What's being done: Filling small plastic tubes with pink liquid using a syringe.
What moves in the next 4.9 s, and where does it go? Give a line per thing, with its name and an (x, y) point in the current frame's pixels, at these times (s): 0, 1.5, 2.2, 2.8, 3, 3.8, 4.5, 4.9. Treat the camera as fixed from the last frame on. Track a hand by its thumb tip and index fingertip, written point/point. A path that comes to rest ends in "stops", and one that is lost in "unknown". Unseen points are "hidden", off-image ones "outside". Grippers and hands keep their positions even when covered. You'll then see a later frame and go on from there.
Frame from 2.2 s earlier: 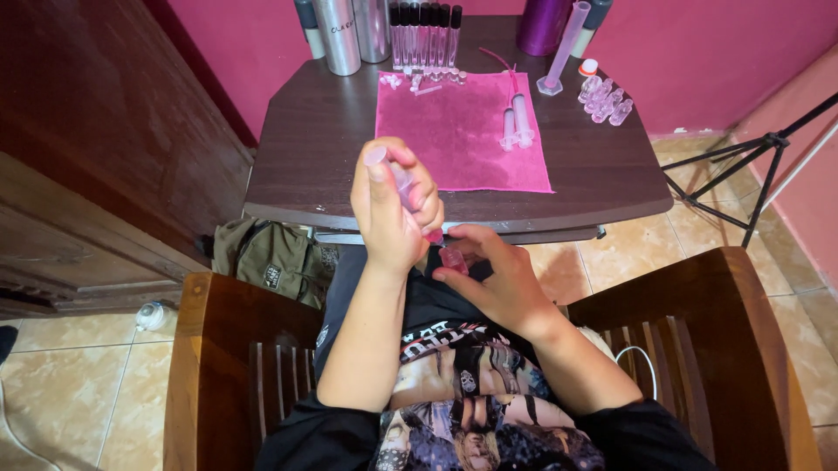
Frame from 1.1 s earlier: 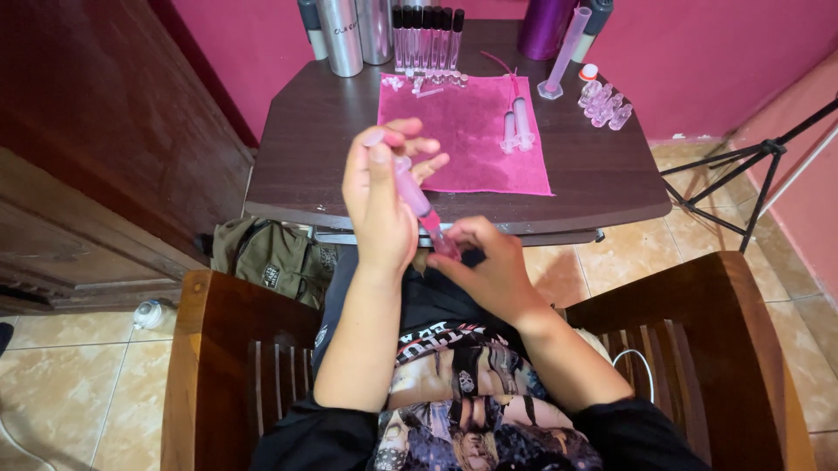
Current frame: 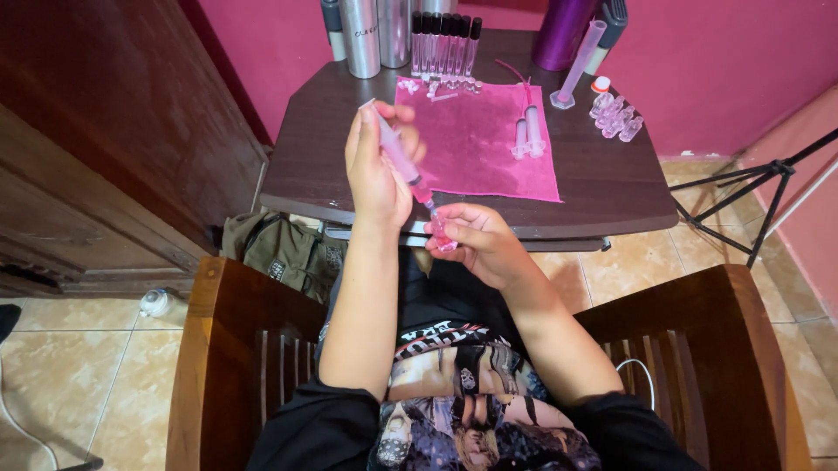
large plastic syringe with needle: (398, 153) (407, 157) (421, 164) (410, 170) (408, 169) (417, 172) (419, 216) (406, 217)
small clear bottle with pink liquid: (443, 234) (457, 244) (463, 243) (457, 246) (458, 245) (483, 238) (488, 242) (465, 251)
left hand: (364, 108)/(390, 110) (379, 116)/(414, 103) (400, 120)/(423, 110) (377, 118)/(408, 104) (370, 119)/(403, 104) (407, 153)/(390, 122) (385, 207)/(386, 202) (381, 205)/(371, 200)
right hand: (446, 228)/(436, 217) (465, 216)/(444, 217) (473, 215)/(455, 220) (460, 225)/(451, 216) (463, 224)/(453, 214) (487, 214)/(474, 218) (480, 218)/(475, 216) (456, 229)/(452, 226)

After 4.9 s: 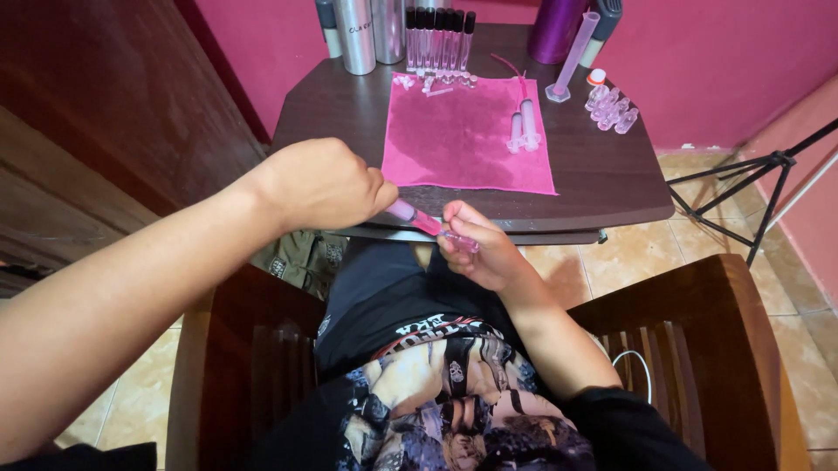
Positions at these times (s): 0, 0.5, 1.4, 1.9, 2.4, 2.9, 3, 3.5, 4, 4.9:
large plastic syringe with needle: (399, 208) (397, 212) (392, 211) (390, 206) (420, 183) (439, 146) (426, 145) (376, 163) (385, 176) (393, 176)
small clear bottle with pink liquid: (461, 242) (460, 245) (456, 246) (456, 244) (469, 239) (491, 229) (486, 233) (477, 237) (475, 242) (470, 245)
left hand: (374, 196)/(364, 191) (371, 212)/(360, 193) (374, 210)/(356, 185) (373, 205)/(351, 179) (401, 173)/(410, 144) (400, 92)/(457, 113) (351, 102)/(441, 133) (297, 127)/(373, 153) (311, 138)/(374, 167) (341, 132)/(379, 99)
right hand: (451, 220)/(447, 218) (452, 222)/(445, 219) (458, 217)/(440, 222) (466, 211)/(444, 218) (472, 214)/(462, 210) (519, 201)/(503, 193) (518, 206)/(493, 198) (493, 213)/(480, 209) (494, 218)/(479, 212) (482, 221)/(472, 212)

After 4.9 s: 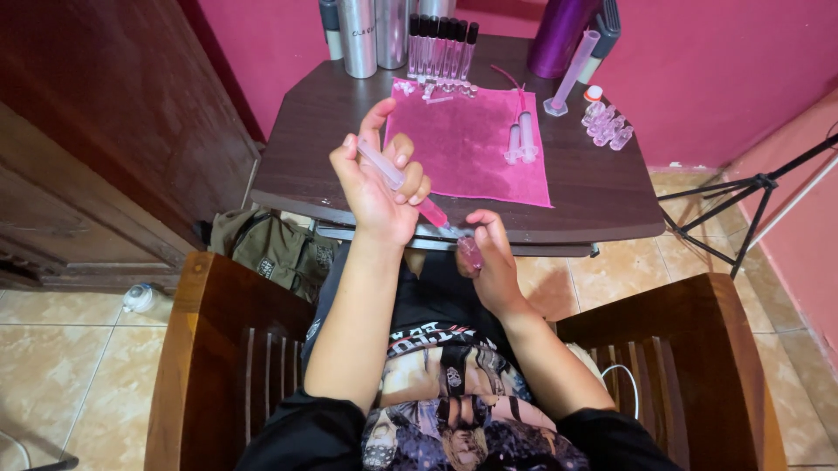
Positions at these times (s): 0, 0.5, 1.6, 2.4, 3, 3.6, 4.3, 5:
large plastic syringe with needle: (399, 181) (394, 179) (398, 187) (443, 170) (463, 158) (463, 154) (468, 154) (471, 151)
small clear bottle with pink liquid: (470, 253) (471, 253) (469, 255) (473, 255) (482, 253) (485, 252) (492, 251) (494, 252)
left hand: (350, 134)/(390, 103) (345, 134)/(375, 101) (354, 138)/(374, 104) (428, 115)/(447, 105) (459, 99)/(468, 100) (456, 96)/(463, 98) (460, 90)/(470, 100) (462, 89)/(473, 95)
right hand: (483, 229)/(473, 219) (483, 230)/(474, 219) (480, 232)/(472, 222) (490, 235)/(479, 225) (500, 231)/(483, 228) (502, 231)/(486, 227) (512, 233)/(494, 229) (515, 233)/(496, 228)

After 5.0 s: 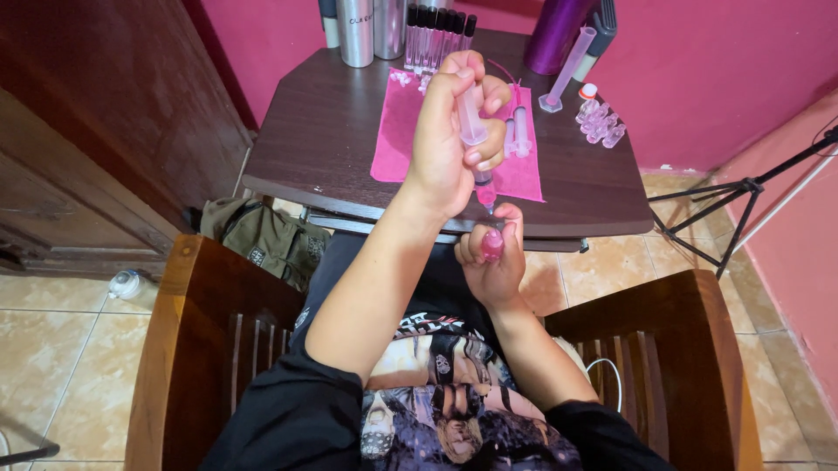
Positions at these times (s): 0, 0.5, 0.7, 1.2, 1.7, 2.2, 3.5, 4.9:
large plastic syringe with needle: (475, 137) (476, 137) (477, 138) (475, 162) (512, 154) (527, 138) (541, 138) (378, 115)
small clear bottle with pink liquid: (492, 243) (493, 244) (492, 244) (490, 245) (500, 234) (501, 229) (502, 231) (526, 148)
left hand: (469, 74)/(479, 81) (473, 68)/(481, 79) (474, 71)/(482, 79) (474, 105)/(479, 111) (524, 96)/(524, 98) (547, 71)/(542, 79) (558, 76)/(553, 71) (318, 75)/(350, 80)
right hand: (514, 224)/(494, 219) (513, 225)/(496, 220) (513, 226)/(496, 221) (510, 227)/(492, 223) (523, 218)/(489, 246) (520, 212)/(500, 217) (519, 215)/(490, 239) (536, 143)/(524, 132)

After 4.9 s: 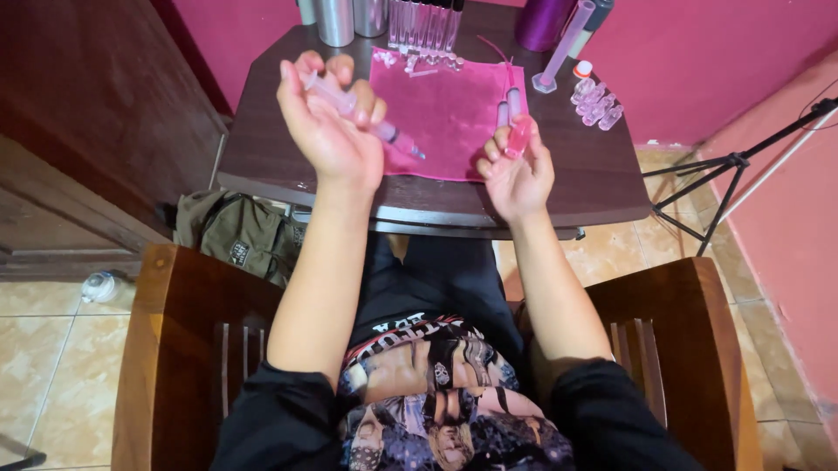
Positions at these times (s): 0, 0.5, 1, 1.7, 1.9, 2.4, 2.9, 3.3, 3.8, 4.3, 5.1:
large plastic syringe with needle: (360, 113) (355, 77) (356, 75) (363, 70) (375, 69) (460, 52) hidden hidden hidden hidden (272, 139)
small clear bottle with pink liquid: (519, 137) (477, 114) (463, 125) (456, 134) stops
left hand: (289, 69)/(326, 74) (293, 33)/(323, 39) (297, 28)/(325, 35) (303, 23)/(331, 31) (328, 17)/(350, 29) outside/(451, 9) (458, 11)/(461, 8) (460, 11)/(463, 11) (467, 10)/(460, 8) (465, 15)/(460, 4) (224, 121)/(202, 122)
right hand: (530, 133)/(518, 122) (466, 116)/(473, 94) (457, 130)/(460, 110) (523, 133)/(535, 151) (525, 140)/(538, 117) (540, 146)/(565, 132) (541, 148)/(566, 130) (547, 145)/(569, 133) (553, 145)/(569, 133) (555, 144)/(571, 133) (469, 159)/(482, 131)

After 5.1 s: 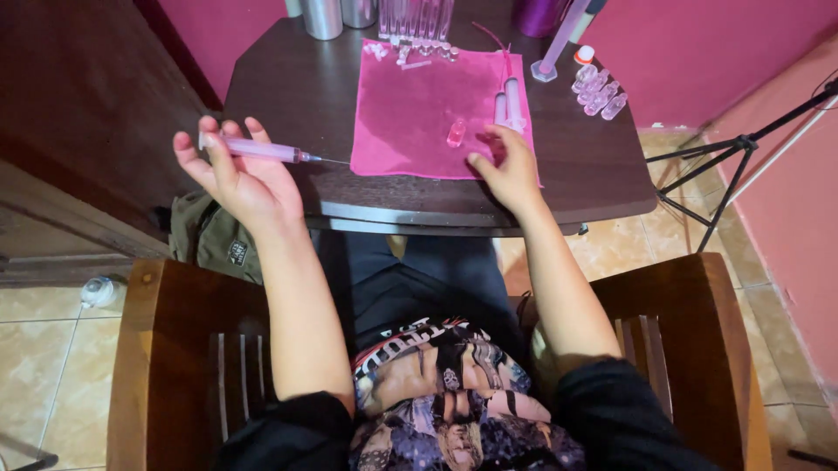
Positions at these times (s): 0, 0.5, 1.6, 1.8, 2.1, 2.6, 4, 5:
large plastic syringe with needle: (259, 149) (239, 158) (258, 169) (276, 171) (338, 182) (380, 170) (393, 193) (410, 183)
small clear bottle with pink liquid: (456, 133) (448, 119) (450, 109) (446, 165) (439, 229) (435, 260) (420, 254) (423, 251)
left hand: (207, 134)/(184, 135) (187, 144)/(160, 136) (219, 153)/(183, 140) (241, 147)/(219, 118) (317, 128)/(325, 106) (365, 108)/(375, 91) (375, 146)/(389, 147) (400, 132)/(413, 141)
right hand: (469, 158)/(482, 129) (437, 128)/(444, 111) (446, 116)/(450, 88) (447, 173)/(452, 147) (439, 243)/(439, 213) (438, 277)/(436, 244) (427, 258)/(415, 238) (433, 252)/(418, 235)

